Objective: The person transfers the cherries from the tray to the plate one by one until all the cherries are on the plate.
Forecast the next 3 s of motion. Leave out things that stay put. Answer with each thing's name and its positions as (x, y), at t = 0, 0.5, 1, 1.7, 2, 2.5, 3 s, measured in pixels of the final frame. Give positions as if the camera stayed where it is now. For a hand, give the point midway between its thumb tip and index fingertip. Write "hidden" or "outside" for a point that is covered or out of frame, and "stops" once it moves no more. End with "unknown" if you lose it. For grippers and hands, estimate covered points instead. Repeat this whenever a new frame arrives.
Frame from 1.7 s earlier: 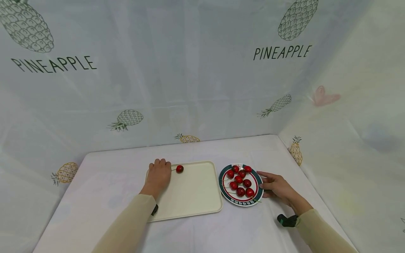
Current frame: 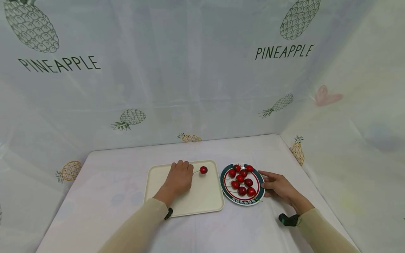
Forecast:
red cherry with green stem: (204, 170) (225, 182) (233, 190) (236, 193) stops
left hand: (191, 175) (211, 184) (221, 187) (224, 188) (224, 188) (224, 188) (214, 188)

